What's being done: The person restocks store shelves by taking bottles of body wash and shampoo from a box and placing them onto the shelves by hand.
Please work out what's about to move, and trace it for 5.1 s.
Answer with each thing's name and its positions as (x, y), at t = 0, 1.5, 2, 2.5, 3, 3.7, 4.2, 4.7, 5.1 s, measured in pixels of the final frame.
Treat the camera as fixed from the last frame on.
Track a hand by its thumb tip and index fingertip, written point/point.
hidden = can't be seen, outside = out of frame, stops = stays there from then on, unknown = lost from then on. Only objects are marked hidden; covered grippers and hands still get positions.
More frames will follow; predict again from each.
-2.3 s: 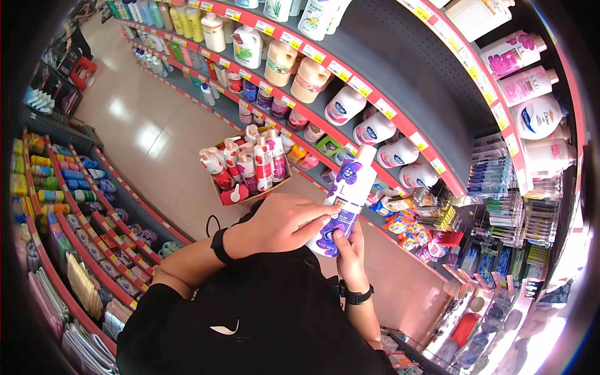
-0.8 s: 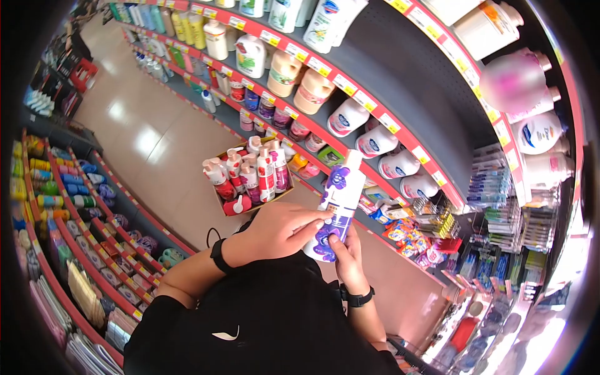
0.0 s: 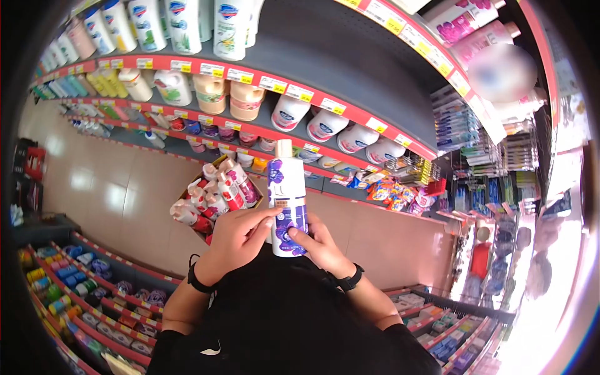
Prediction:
white and purple LUX bottle: (288, 202) (298, 179) (314, 171) (292, 172) (236, 193) (243, 185) (258, 172) (265, 159) (286, 96)
left hand: (268, 222)/(279, 208) (290, 200)/(294, 185) (319, 201)/(317, 178) (297, 204)/(291, 176) (234, 224)/(221, 190) (246, 213)/(230, 179) (260, 199)/(247, 165) (264, 190)/(252, 151) (264, 127)/(250, 81)
right hand: (290, 230)/(286, 212) (304, 206)/(296, 190) (326, 190)/(311, 178) (306, 192)/(294, 179) (254, 216)/(248, 198) (257, 207)/(250, 193) (271, 197)/(264, 183) (275, 190)/(268, 173) (277, 130)/(280, 106)

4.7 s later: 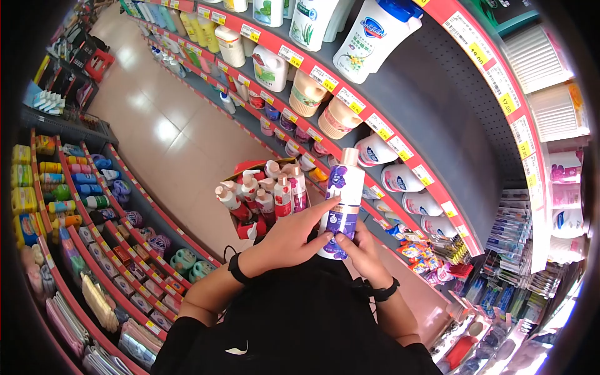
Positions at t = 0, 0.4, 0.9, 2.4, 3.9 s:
white and purple LUX bottle: (342, 204) (394, 158) (424, 89) (406, 73) (385, 75)
left hand: (328, 236)/(335, 194) (363, 184)/(374, 131) (398, 116)/(403, 70) (363, 82)/(338, 54) (360, 74)/(331, 45)
right hand: (336, 237)/(336, 214) (370, 187)/(384, 161) (399, 107)/(409, 89) (410, 95)/(408, 72) (387, 64)/(383, 63)

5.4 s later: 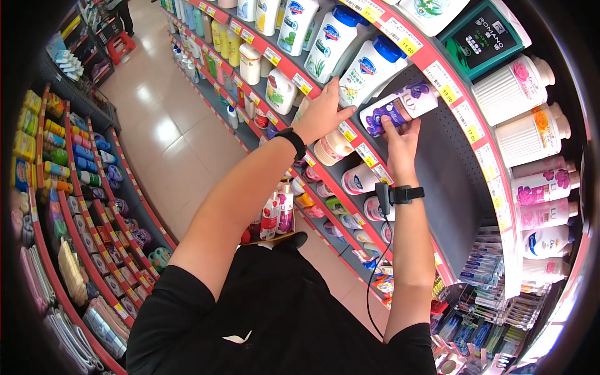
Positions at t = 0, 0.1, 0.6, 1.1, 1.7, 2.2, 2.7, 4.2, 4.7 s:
white and red LUX bottle: (269, 216) (269, 216) (269, 216) (269, 216) (269, 216) (269, 216) (268, 217) (293, 219) (291, 221)
left hand: (352, 110)/(334, 77) (353, 110)/(334, 78) (352, 110)/(334, 78) (352, 110)/(334, 76) (230, 220)/(231, 213) (271, 212)/(266, 197) (274, 211)/(265, 198) (285, 229)/(294, 204) (285, 240)/(291, 204)
right hand: (386, 117)/(401, 109) (379, 119)/(398, 109) (374, 120)/(393, 108) (380, 121)/(403, 112) (313, 244)/(311, 254) (314, 237)/(311, 237) (311, 250)/(310, 247) (293, 248)/(302, 228) (293, 248)/(299, 230)

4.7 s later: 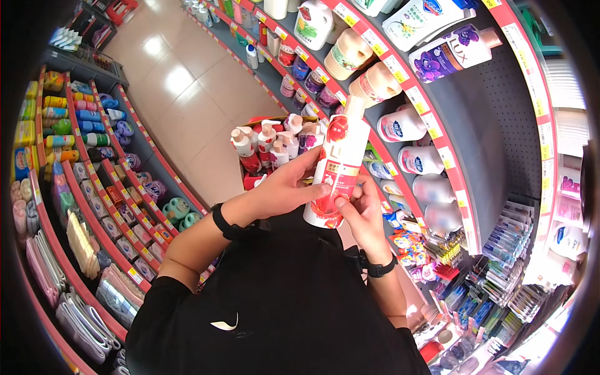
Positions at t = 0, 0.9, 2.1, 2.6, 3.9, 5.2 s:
white and red LUX bottle: (337, 167) (333, 165) (329, 163) (329, 164) (329, 167) (320, 175)
left hand: (331, 190)/(337, 146) (327, 199)/(334, 146) (320, 168)/(327, 142) (321, 171)/(328, 146) (326, 177)/(332, 148) unknown
right hand: (336, 200)/(344, 178) (332, 199)/(339, 178) (328, 197)/(337, 175) (327, 199)/(337, 176) (328, 202)/(337, 179) (319, 211)/(328, 187)

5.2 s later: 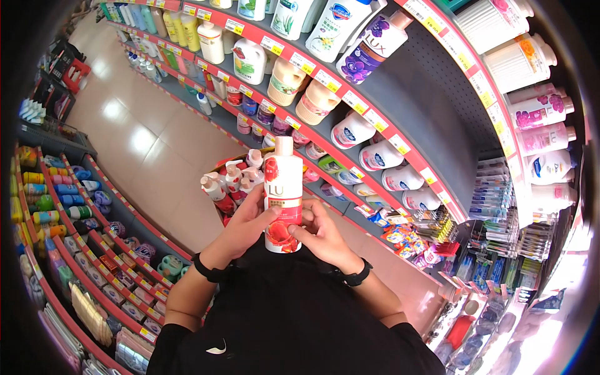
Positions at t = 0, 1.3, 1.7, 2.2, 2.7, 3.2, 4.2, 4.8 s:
white and red LUX bottle: (283, 197) (256, 202) (259, 206) (272, 203) (321, 192) (344, 188) (337, 187) (334, 188)
right hand: (290, 228)/(293, 205) (264, 231)/(267, 210) (266, 235)/(269, 216) (282, 232)/(287, 211) (329, 222)/(331, 196) (353, 216)/(351, 189) (339, 215)/(341, 184) (333, 217)/(333, 194)

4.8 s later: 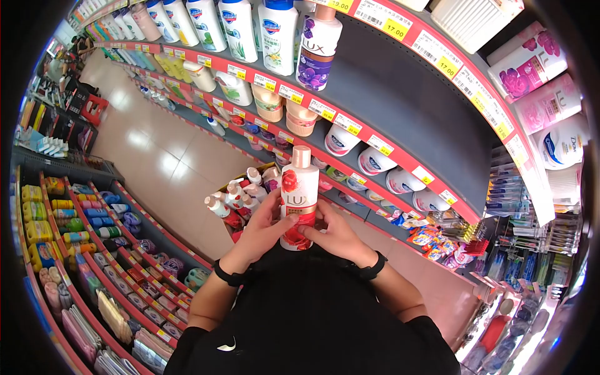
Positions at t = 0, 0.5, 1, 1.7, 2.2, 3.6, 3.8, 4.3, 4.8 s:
white and red LUX bottle: (299, 202) (297, 200) (305, 198) (352, 155) (371, 79) (358, 66) stops
left hand: (297, 217)/(293, 185) (294, 217)/(290, 185) (301, 217)/(299, 182) (330, 177)/(338, 132) (316, 111)/(310, 78) (328, 122)/(322, 87) (325, 122)/(320, 88) (274, 211)/(277, 204) (226, 231)/(222, 226)
right hand: (301, 230)/(303, 207) (299, 229)/(300, 204) (306, 227)/(306, 200) (333, 178)/(339, 152) (360, 98)/(378, 71) (342, 96)/(351, 80) (341, 97)/(352, 80) (367, 93)/(369, 106) (286, 216)/(300, 226)

